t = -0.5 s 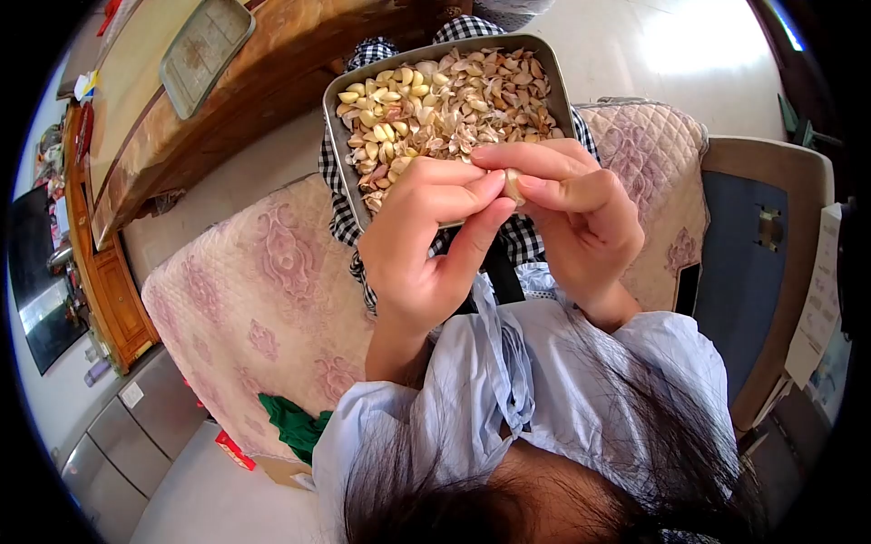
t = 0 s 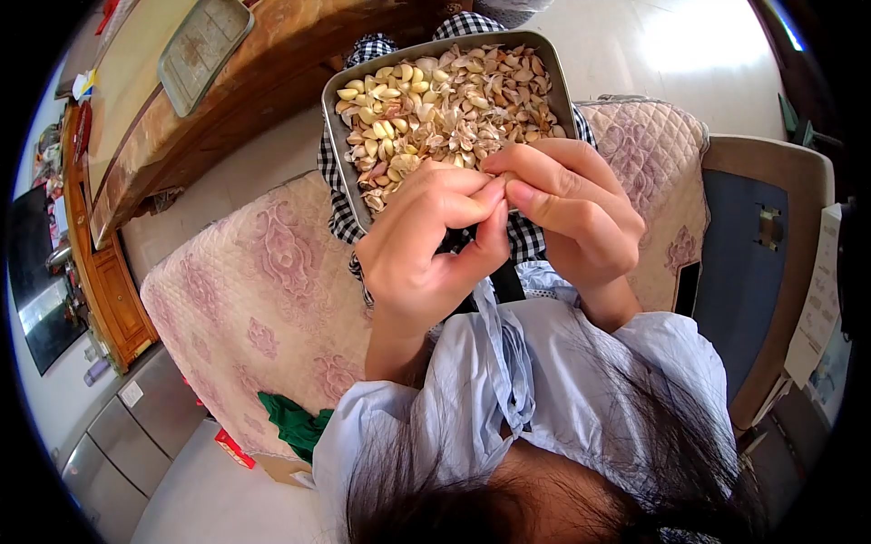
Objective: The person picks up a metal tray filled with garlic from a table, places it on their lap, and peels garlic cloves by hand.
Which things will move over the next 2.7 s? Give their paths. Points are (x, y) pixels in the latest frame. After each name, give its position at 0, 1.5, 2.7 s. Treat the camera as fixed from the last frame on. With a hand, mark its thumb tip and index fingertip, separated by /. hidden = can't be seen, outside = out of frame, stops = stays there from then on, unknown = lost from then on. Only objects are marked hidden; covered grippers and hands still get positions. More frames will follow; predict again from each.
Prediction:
garlic clove: (506, 182) hidden (549, 217)
left hand: (498, 189)/(489, 194) (473, 164)/(463, 166) (539, 229)/(514, 199)
right hand: (508, 205)/(517, 175) (525, 179)/(537, 174) (585, 221)/(571, 163)

